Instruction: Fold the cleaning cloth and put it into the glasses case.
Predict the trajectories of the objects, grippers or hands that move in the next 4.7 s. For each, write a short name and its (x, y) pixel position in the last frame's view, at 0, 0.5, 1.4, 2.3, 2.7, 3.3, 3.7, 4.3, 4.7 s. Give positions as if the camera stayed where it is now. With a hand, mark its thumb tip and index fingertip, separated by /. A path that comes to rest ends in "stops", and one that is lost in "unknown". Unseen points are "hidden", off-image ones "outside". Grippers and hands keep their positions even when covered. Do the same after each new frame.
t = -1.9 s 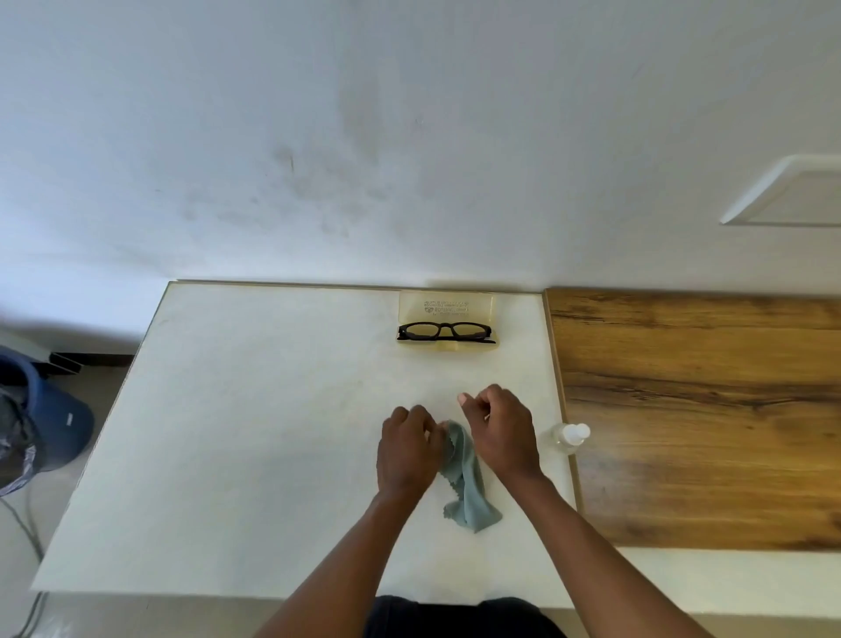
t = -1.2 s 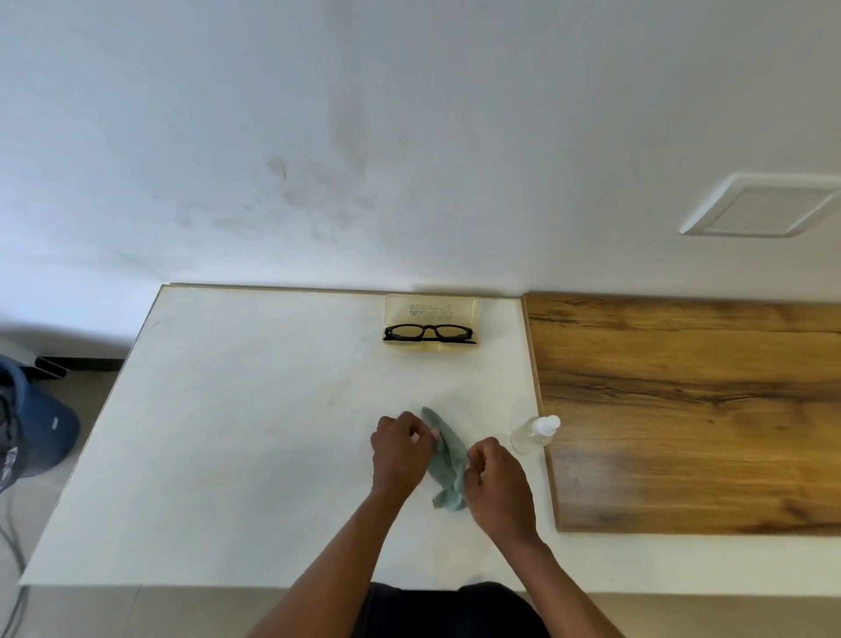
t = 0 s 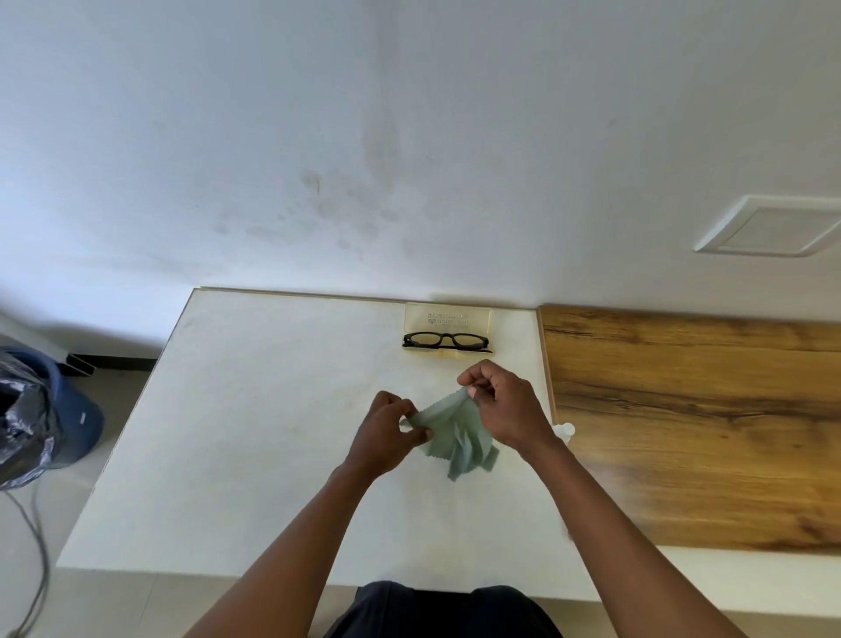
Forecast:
green cleaning cloth: (457, 431) (444, 356) (439, 446) (435, 453) (434, 440) (434, 431) (435, 432) (431, 432) (434, 442)
left hand: (428, 429)/(416, 422) (399, 370)/(396, 371) (387, 517)/(404, 508) (403, 501)/(405, 496) (400, 452)/(404, 454) (390, 420)/(389, 427) (387, 423)/(385, 430) (411, 483)/(413, 470) (381, 483)/(401, 473)
right hand: (475, 385)/(461, 382) (496, 348)/(489, 335) (482, 483)/(472, 460) (482, 491)/(476, 488) (481, 447)/(475, 442) (471, 414)/(476, 400) (471, 415)/(476, 403) (480, 473)/(474, 459) (489, 481)/(477, 469)

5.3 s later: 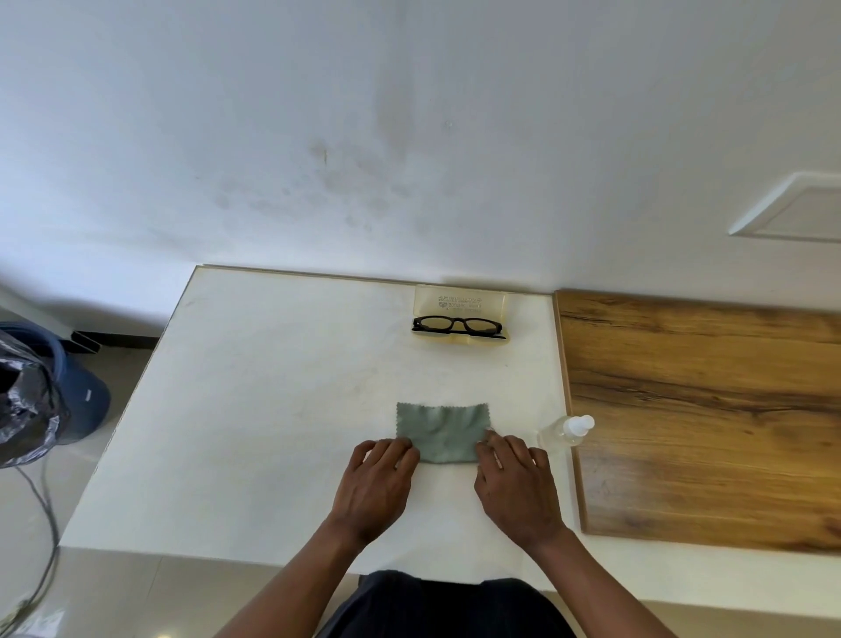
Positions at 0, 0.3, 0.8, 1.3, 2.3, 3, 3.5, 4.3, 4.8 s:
green cleaning cloth: (443, 433) (444, 432) (442, 424) (440, 424) (444, 421) (439, 420) (442, 418) (439, 422) (459, 425)
left hand: (401, 471)/(412, 465) (386, 481)/(413, 471) (398, 434)/(407, 431) (398, 425)/(395, 416) (402, 433)/(413, 431) (397, 408)/(399, 411) (407, 410)/(386, 407) (428, 407)/(410, 396) (440, 421)/(431, 386)
right hand: (486, 472)/(482, 455) (490, 482)/(478, 470) (485, 440)/(481, 436) (482, 432)/(484, 429) (480, 442)/(474, 437) (478, 412)/(478, 413) (478, 426)/(474, 405) (453, 447)/(439, 408) (462, 413)/(468, 403)

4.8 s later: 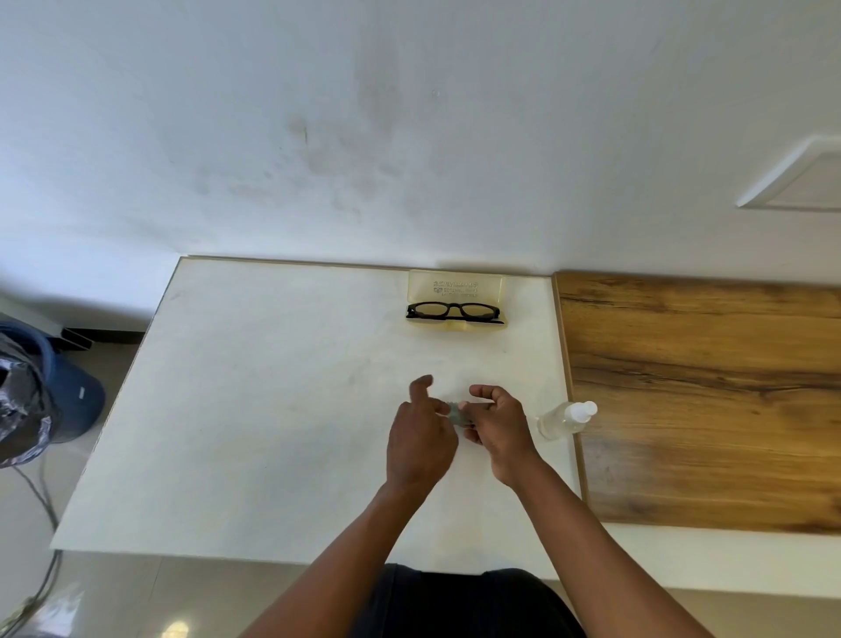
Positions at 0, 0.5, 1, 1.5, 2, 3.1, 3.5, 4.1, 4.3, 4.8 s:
green cleaning cloth: (457, 414) (453, 413) (455, 414) (455, 413) (455, 394) (455, 312) (458, 302) (457, 321) stops
left hand: (437, 411)/(428, 375) (436, 400)/(423, 416) (437, 402)/(431, 412) (442, 403)/(434, 409) (440, 386)/(430, 385) (435, 313)/(437, 305) (433, 301)/(444, 293) (430, 321)/(434, 313) (431, 320)/(435, 312) (421, 313)/(423, 307)
right hand: (460, 401)/(466, 391) (468, 404)/(478, 388) (470, 402)/(483, 394) (463, 406)/(473, 407) (462, 381)/(467, 381) (470, 306)/(477, 301) (483, 301)/(473, 293) (485, 317)/(473, 310) (483, 314)/(476, 306) (484, 280)/(478, 268)

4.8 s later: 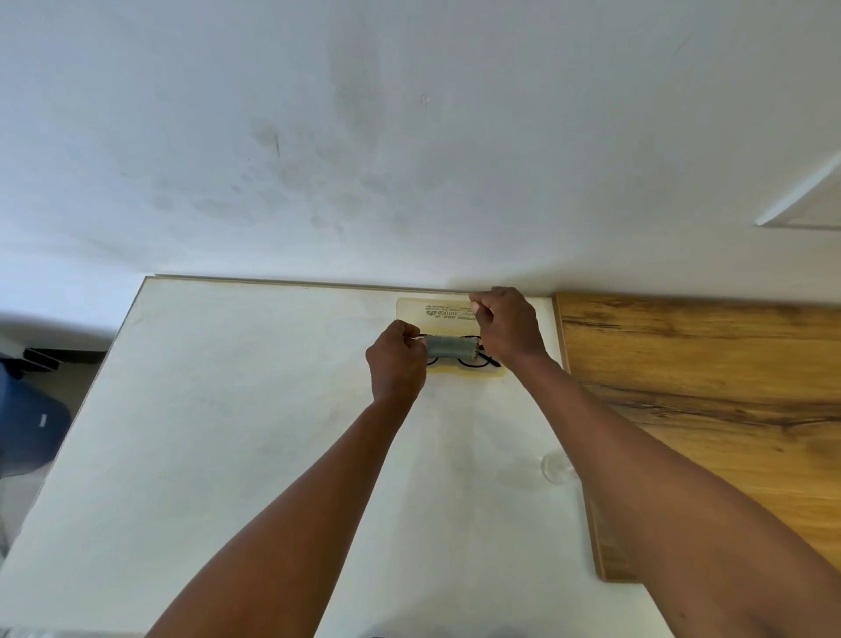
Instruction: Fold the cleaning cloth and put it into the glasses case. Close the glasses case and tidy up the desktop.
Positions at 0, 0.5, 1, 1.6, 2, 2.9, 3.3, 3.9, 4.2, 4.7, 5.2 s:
translucent yellow glasses case: (449, 335) (445, 345) (437, 355) (448, 359) (445, 358) (449, 366) (445, 401) (439, 450) (440, 451) (455, 455) (445, 458)
small clear spray bottle: (560, 467) (560, 467) (560, 467) (560, 467) (560, 467) (560, 467) (560, 467) (560, 467) (560, 467) (560, 467) (590, 475)
left hand: (411, 340)/(413, 333) (392, 356)/(392, 346) (389, 363)/(396, 348) (419, 380)/(419, 332) (416, 368)/(421, 324) (420, 367)/(404, 345) (417, 405)/(385, 388) (411, 446)/(375, 421) (413, 446)/(372, 421) (451, 453)/(437, 429) (563, 479)/(551, 439)
right hand: (479, 304)/(473, 289) (490, 325)/(479, 309) (485, 379)/(478, 354) (464, 387)/(474, 340) (478, 383)/(472, 341) (473, 365)/(494, 340) (479, 396)/(497, 369) (478, 436)/(492, 409) (480, 436)/(498, 404) (497, 472)/(493, 467) (580, 491)/(590, 472)

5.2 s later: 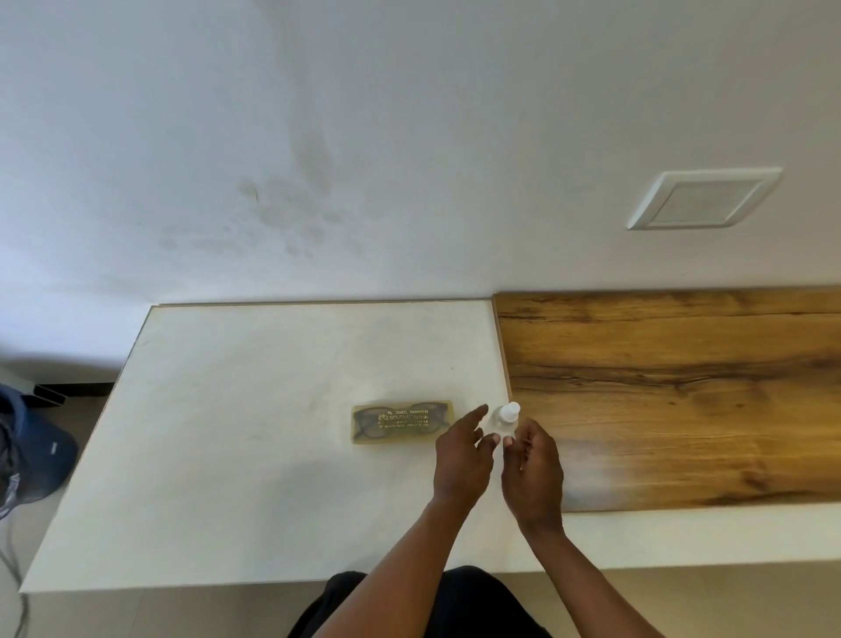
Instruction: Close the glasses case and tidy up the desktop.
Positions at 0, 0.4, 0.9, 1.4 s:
small clear spray bottle: (502, 420) (502, 409) (476, 403) (470, 404)
left hand: (492, 433)/(484, 405) (487, 414)/(485, 395) (463, 407)/(462, 386) (454, 410)/(453, 389)
right hand: (508, 443)/(518, 429) (505, 427)/(508, 398) (479, 419)/(482, 389) (476, 424)/(484, 389)

